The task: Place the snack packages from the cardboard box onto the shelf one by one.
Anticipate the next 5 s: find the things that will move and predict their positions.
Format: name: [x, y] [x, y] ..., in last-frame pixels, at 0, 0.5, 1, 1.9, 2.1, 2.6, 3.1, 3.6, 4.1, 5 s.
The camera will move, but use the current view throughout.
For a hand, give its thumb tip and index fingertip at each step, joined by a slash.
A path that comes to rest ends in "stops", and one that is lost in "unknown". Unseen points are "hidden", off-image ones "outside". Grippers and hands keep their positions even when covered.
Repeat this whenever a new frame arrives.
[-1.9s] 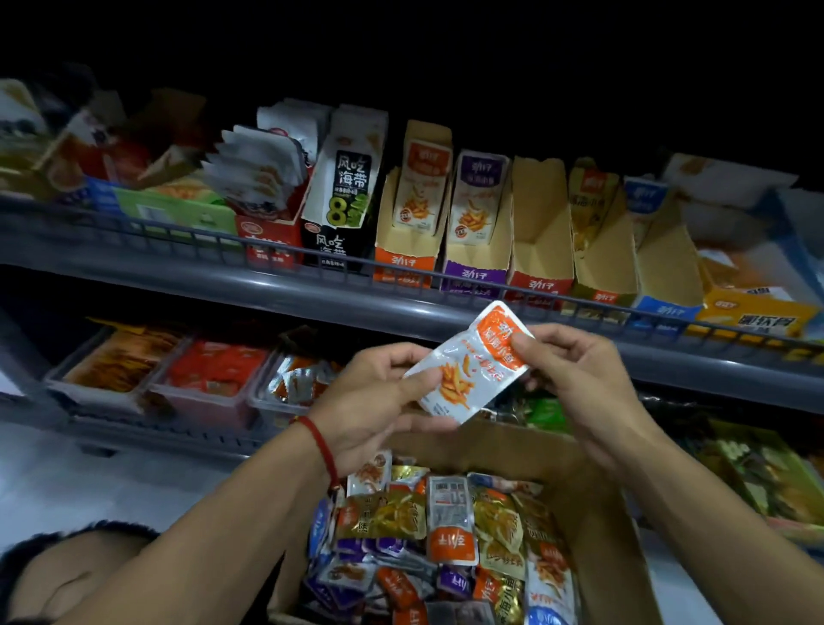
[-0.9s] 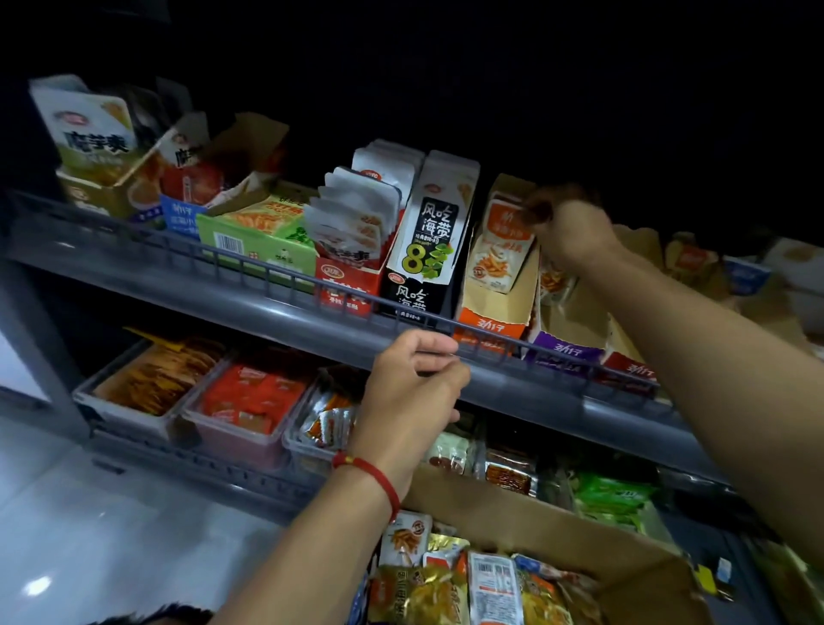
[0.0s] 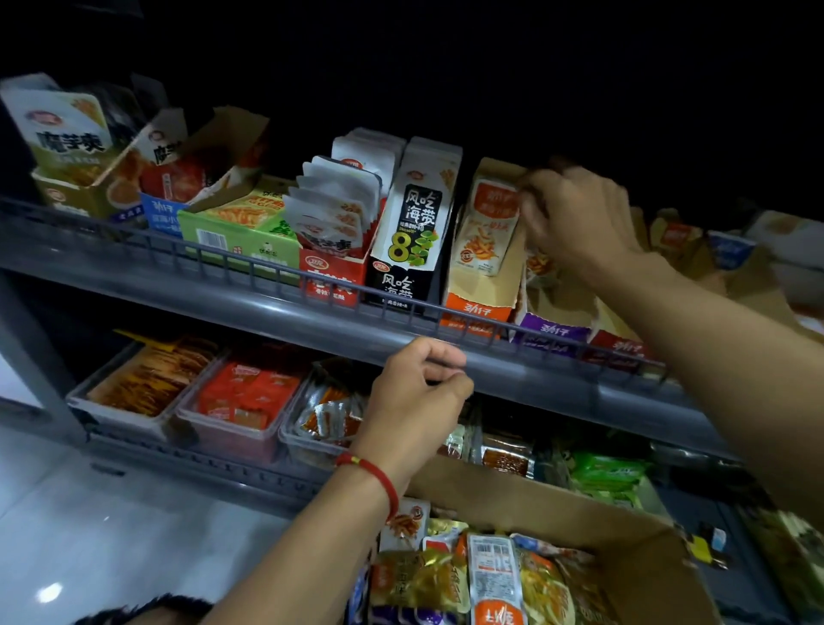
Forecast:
orange and white snack packet: [496, 584] [496, 584] [506, 588] [580, 444] [580, 417] [527, 184] [483, 228] [484, 229] [493, 230] [493, 230]
gold snack packet: [416, 580] [416, 580] [416, 580] [416, 580] [416, 580] [416, 580] [416, 580] [416, 580] [416, 580] [510, 563]
left hand: [464, 378]/[468, 361] [505, 554]/[516, 555] [517, 598]/[527, 574] [569, 467]/[565, 458] [560, 437]/[553, 436] [481, 380]/[504, 299] [498, 391]/[518, 303] [495, 392]/[521, 307] [476, 550]/[489, 529] [540, 568]/[550, 562]
right hand: [526, 189]/[530, 180] [604, 517]/[589, 505] [588, 553]/[572, 546] [653, 456]/[632, 442] [656, 425]/[642, 420] [575, 145]/[573, 135] [509, 197]/[500, 175] [519, 192]/[523, 175] [614, 499]/[594, 481] [573, 565]/[562, 539]

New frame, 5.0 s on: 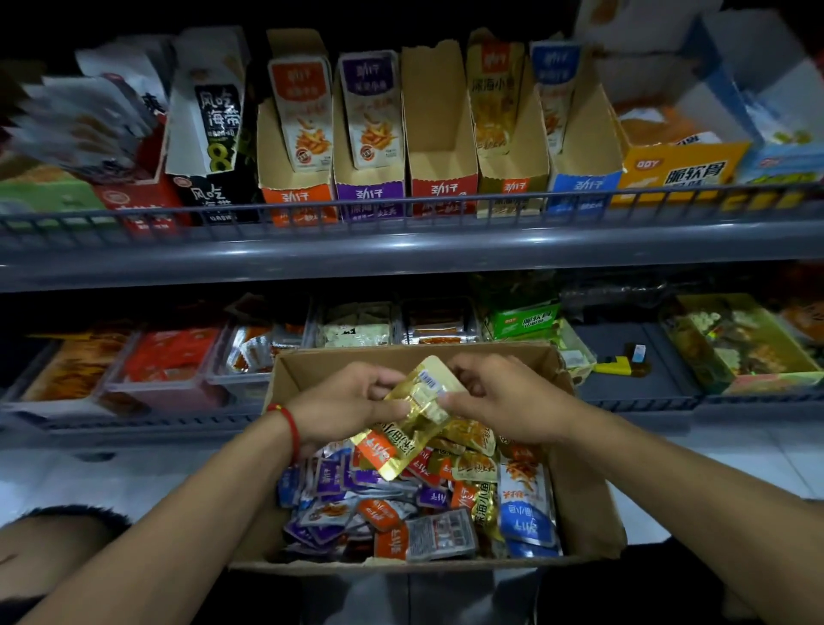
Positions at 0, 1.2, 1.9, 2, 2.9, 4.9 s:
gold snack packet: [408, 416] [420, 336] [515, 64] [503, 81] [498, 97] [496, 80]
orange and white snack packet: [426, 536] [426, 536] hidden hidden hidden [429, 507]
left hand: [411, 408]/[424, 402] [383, 354]/[384, 331] [322, 256]/[322, 227] [332, 252]/[331, 218] [330, 252]/[324, 192] [428, 481]/[419, 490]
right hand: [438, 398]/[436, 382] [472, 307]/[460, 310] [542, 14]/outside [522, 41]/[518, 22] [511, 57]/[499, 37] [478, 419]/[462, 412]

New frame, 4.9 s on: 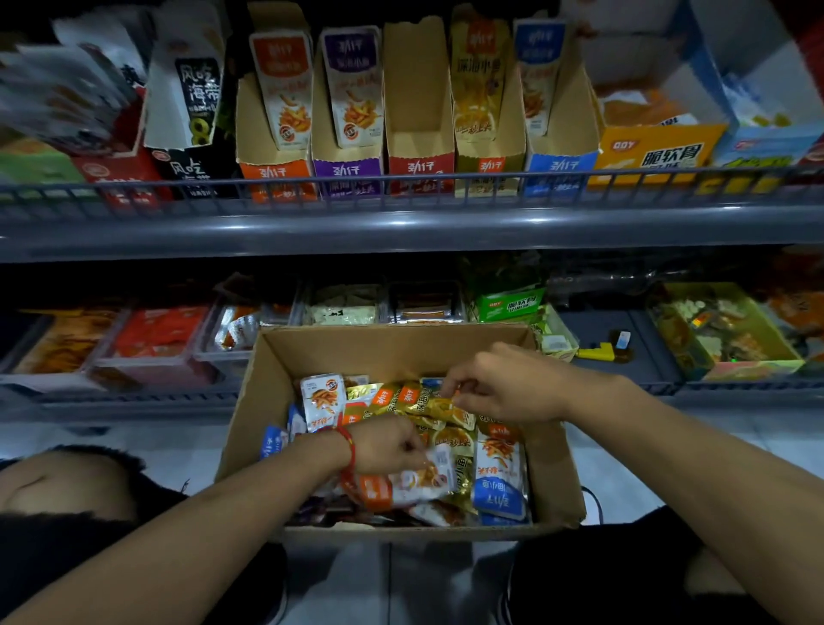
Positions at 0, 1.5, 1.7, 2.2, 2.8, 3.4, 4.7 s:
orange and white snack packet: [406, 481] [251, 30] [260, 80] [280, 92] stops
red and white snack packet: [396, 437] [396, 437] [396, 437] [396, 437] [396, 437] [401, 441] [415, 326]
left hand: [404, 455]/[396, 464] [242, 208]/[251, 172] [247, 209]/[258, 170] [245, 206]/[249, 162] [259, 235]/[269, 210] [378, 451]/[383, 422] [411, 355]/[408, 328]
right hand: [451, 396]/[437, 389] outside [271, 31]/[277, 8] [296, 55]/[289, 27] [295, 93]/[296, 75] [424, 377]/[419, 375] [431, 303]/[435, 314]

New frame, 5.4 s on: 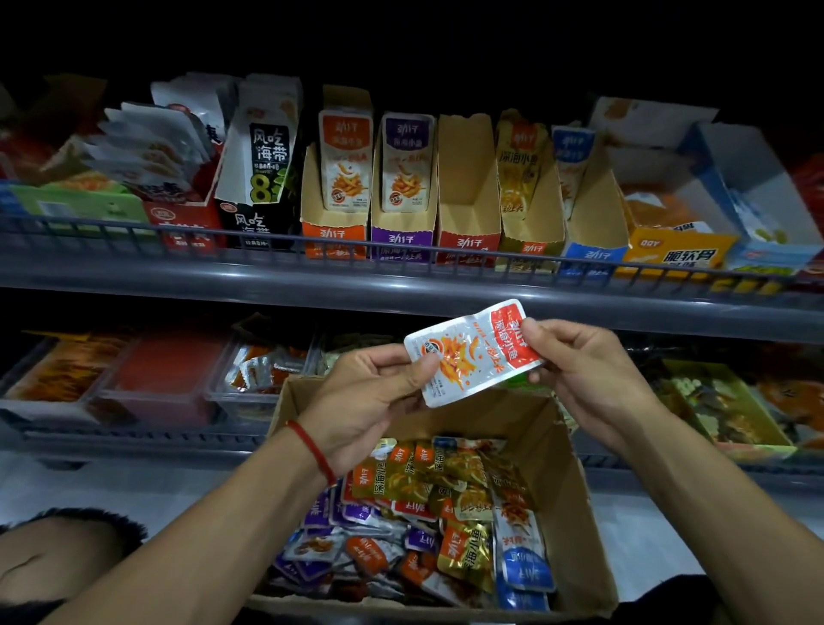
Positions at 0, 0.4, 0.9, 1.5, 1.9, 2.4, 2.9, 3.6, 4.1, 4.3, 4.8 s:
red and white snack packet: [472, 352] [519, 147] [464, 159] stops
gold snack packet: [384, 481] [384, 481] [384, 481] [384, 481] [384, 481] [384, 481] [387, 489] [474, 387] [559, 240] [574, 124] [525, 174]
left hand: [434, 366]/[443, 356] [414, 295]/[415, 263] [381, 285]/[380, 245] [364, 280]/[373, 241] [343, 297]/[359, 269] [367, 502]/[374, 471] [377, 460]/[386, 462] [456, 437]/[453, 404] [446, 358]/[450, 339] [423, 345]/[429, 326] [434, 360]/[436, 326]
right hand: [530, 327]/[509, 336] [575, 105]/[571, 111] [480, 128]/[473, 108] [462, 126]/[465, 119] [476, 132]/[484, 124] [465, 444]/[454, 435] [463, 438]/[454, 435] [516, 353]/[505, 352] [623, 214]/[618, 208] [631, 75]/[629, 69] [545, 144]/[535, 128]

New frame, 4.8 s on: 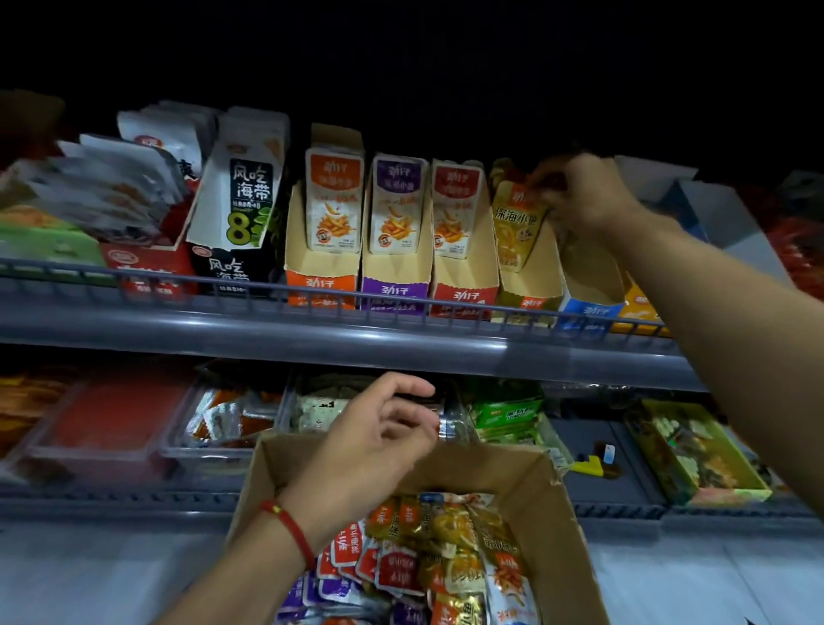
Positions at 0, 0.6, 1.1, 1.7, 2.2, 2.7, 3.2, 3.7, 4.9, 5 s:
gold snack packet: hidden hidden hidden hidden [399, 528] [416, 520] [487, 529] [507, 438] [515, 222] [515, 223]
left hand: [433, 429]/[435, 390] [423, 436]/[427, 406] [419, 442]/[425, 420] [419, 445]/[425, 420] [409, 461]/[420, 445] [427, 521]/[400, 518] [467, 512]/[457, 499] [470, 496]/[470, 466] [412, 425]/[415, 398] [413, 427]/[416, 398]
right hand: [541, 195]/[530, 179] [548, 193]/[555, 170] [547, 190]/[548, 173] [543, 188]/[534, 173] [563, 216]/[556, 198] [530, 464]/[514, 454] [499, 490]/[477, 445] [544, 414]/[535, 410] [532, 200]/[530, 184] [534, 198]/[529, 180]

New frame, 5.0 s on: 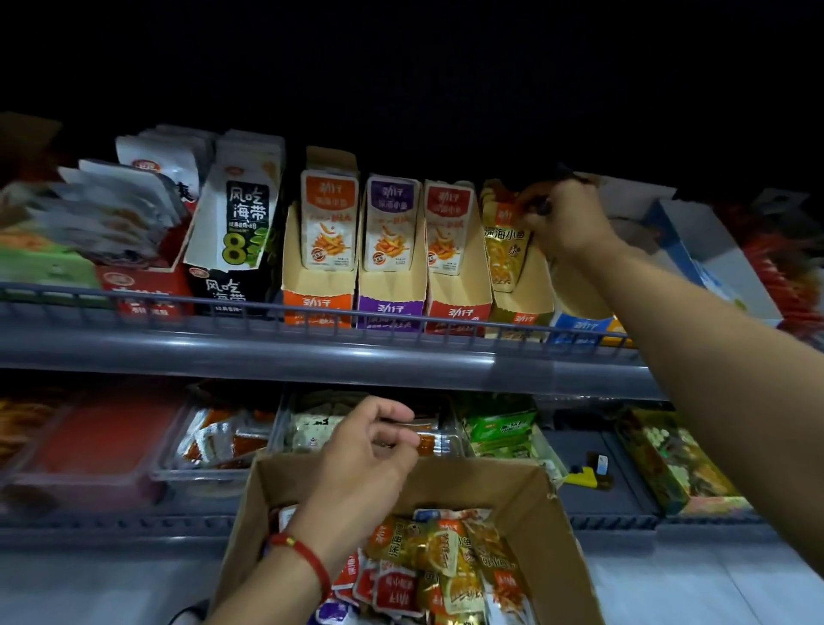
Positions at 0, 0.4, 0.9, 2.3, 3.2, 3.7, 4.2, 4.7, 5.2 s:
gold snack packet: hidden hidden [466, 559] [497, 521] [548, 414] [531, 217] [508, 242] [506, 240] [521, 248]
left hand: [411, 444]/[414, 415] [411, 451]/[417, 421] [450, 553]/[461, 553] [464, 461]/[467, 460] [484, 472]/[478, 455] [456, 453]/[430, 405] [442, 443]/[419, 395] [439, 462]/[430, 420] [411, 563]/[426, 537]
right hand: [523, 217]/[518, 200] [521, 211]/[525, 190] [562, 460]/[545, 442] [506, 506]/[508, 496] [595, 388]/[581, 382] [558, 181]/[555, 164] [527, 217]/[520, 198] [528, 219]/[532, 202] [525, 495]/[505, 481]

